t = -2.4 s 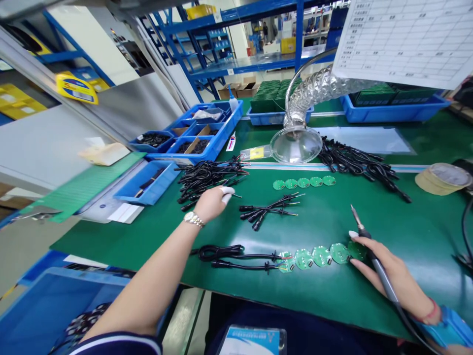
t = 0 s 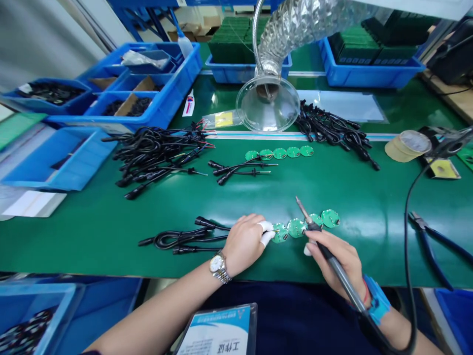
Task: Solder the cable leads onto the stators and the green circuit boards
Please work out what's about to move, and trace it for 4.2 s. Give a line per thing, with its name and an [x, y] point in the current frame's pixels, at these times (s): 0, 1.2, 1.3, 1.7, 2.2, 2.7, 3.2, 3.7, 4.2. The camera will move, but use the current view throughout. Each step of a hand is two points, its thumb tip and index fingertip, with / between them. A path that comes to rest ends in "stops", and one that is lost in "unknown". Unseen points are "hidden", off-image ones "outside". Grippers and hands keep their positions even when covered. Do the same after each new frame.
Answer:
soldering iron: [329, 256] [326, 275] [327, 277] [332, 273] [334, 258] [333, 259] [330, 288] [327, 285] [336, 284]
right hand: [312, 247]/[306, 235] [308, 261]/[298, 253] [307, 261]/[297, 251] [316, 258]/[306, 250] [317, 251]/[312, 236] [317, 251]/[311, 237] [310, 270]/[301, 260] [309, 267]/[298, 259] [318, 265]/[308, 255]

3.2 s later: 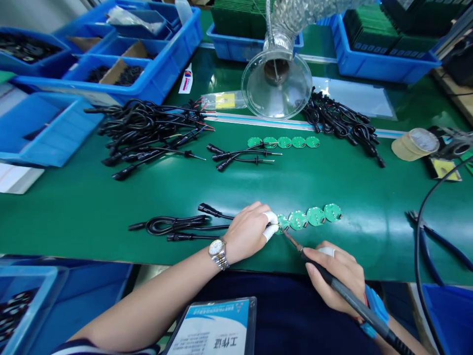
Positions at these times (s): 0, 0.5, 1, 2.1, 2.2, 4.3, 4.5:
long folded black cable: hidden hidden hidden hidden hidden [159, 119] [174, 118]
left hand: [275, 227]/[273, 230] [275, 226]/[274, 228] [276, 227]/[275, 229] [274, 231]/[270, 237] [274, 230]/[270, 237] [154, 118]/[165, 109] [186, 121]/[188, 119]
right hand: [313, 263]/[305, 253] [312, 260]/[302, 252] [321, 259]/[313, 249] [316, 263]/[308, 253] [316, 263]/[308, 253] unknown

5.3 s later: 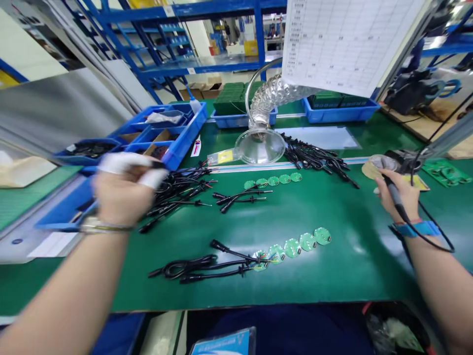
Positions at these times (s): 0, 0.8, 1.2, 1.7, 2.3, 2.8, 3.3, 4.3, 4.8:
soldering iron: [395, 196] [297, 245] [309, 243] [334, 254] stops
long folded black cable: [133, 173] [218, 240] [220, 243] stops
left hand: [191, 188]/[187, 184] [269, 248]/[271, 238] [277, 247]/[277, 248] [278, 247]/[276, 252] stops
right hand: [377, 184]/[378, 174] [282, 242]/[277, 228] [297, 242]/[290, 233] [314, 254]/[309, 248] [312, 256]/[305, 252] [311, 258]/[304, 252] [317, 258]/[311, 251] [313, 255]/[307, 249] [314, 259]/[307, 253]

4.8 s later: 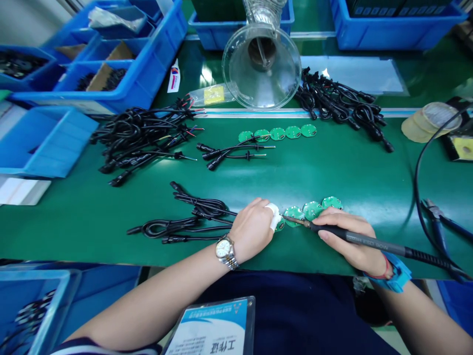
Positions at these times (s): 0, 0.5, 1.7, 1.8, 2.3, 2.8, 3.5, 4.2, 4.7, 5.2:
soldering iron: [346, 235] [346, 238] [419, 235] [463, 221] [461, 172] [357, 221] [354, 220] [348, 226] [319, 233] [331, 237]
strip of round green circuit boards: [294, 216] [294, 216] [294, 216] [294, 216] [294, 216] [295, 218] [287, 225] stops
long folded black cable: [211, 205] [212, 206] [213, 205] [207, 205] [209, 206] [199, 212] [194, 219] stops
short black cable: [235, 149] [235, 149] [235, 149] [235, 149] [235, 149] [235, 149] [234, 145] [230, 193] [240, 218] [235, 214]
left hand: [275, 217]/[273, 222] [275, 218]/[272, 224] [271, 218]/[273, 225] [269, 219]/[273, 226] [275, 219]/[276, 226] [222, 203]/[218, 206] [228, 145]/[229, 144] [264, 192]/[265, 193] [281, 225]/[289, 221] [281, 224]/[281, 225]
right hand: [321, 234]/[314, 228] [320, 235]/[312, 228] [383, 227]/[381, 214] [419, 206]/[419, 191] [423, 161]/[427, 146] [335, 221]/[334, 201] [333, 222]/[336, 201] [326, 222]/[328, 204] [297, 228]/[297, 209] [308, 232]/[307, 216]

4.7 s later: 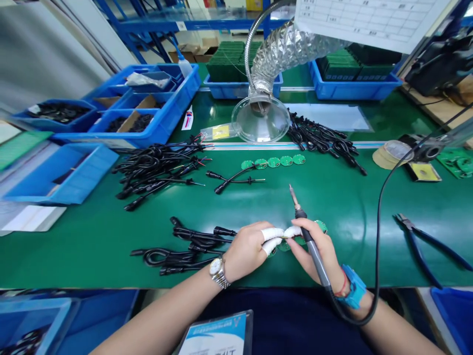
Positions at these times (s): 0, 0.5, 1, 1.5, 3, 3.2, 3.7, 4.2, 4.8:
soldering iron: [310, 244] [321, 248] [339, 287] [332, 283] [337, 265] [337, 265] [335, 297] [335, 295] [343, 298]
left hand: [279, 240]/[286, 236] [279, 240]/[279, 241] [279, 240]/[278, 243] [278, 240]/[278, 243] [281, 240]/[279, 245] stops
right hand: [292, 241]/[291, 224] [302, 244]/[300, 231] [321, 272]/[311, 260] [315, 268]/[304, 259] [318, 257]/[312, 241] [321, 259]/[315, 244] [315, 276]/[308, 268] [315, 277]/[308, 267] [326, 280]/[318, 272]

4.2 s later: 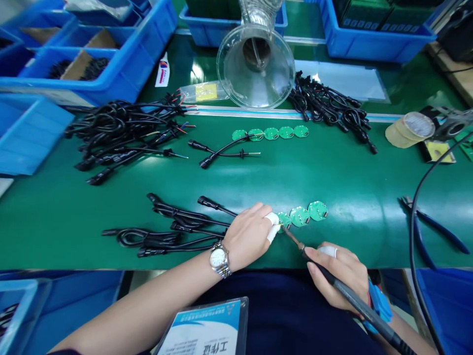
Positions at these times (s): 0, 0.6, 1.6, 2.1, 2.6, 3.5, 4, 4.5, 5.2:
soldering iron: [336, 283] [347, 287] [345, 281] [343, 284] [365, 277] hidden hidden [375, 207] [320, 225]
short black cable: [234, 213] [234, 214] [234, 222] [234, 221] [235, 221] [221, 228] stops
long folded black cable: hidden hidden hidden hidden hidden hidden [128, 116] outside [213, 198]
left hand: [278, 226]/[273, 229] [277, 226]/[273, 229] [277, 230]/[272, 234] [277, 231]/[273, 233] [276, 230]/[272, 235] [207, 163]/[211, 163] [179, 127]/[177, 121] unknown
right hand: [315, 262]/[308, 253] [327, 266]/[319, 259] [322, 264]/[314, 256] [319, 265]/[311, 258] [342, 260]/[335, 253] unknown

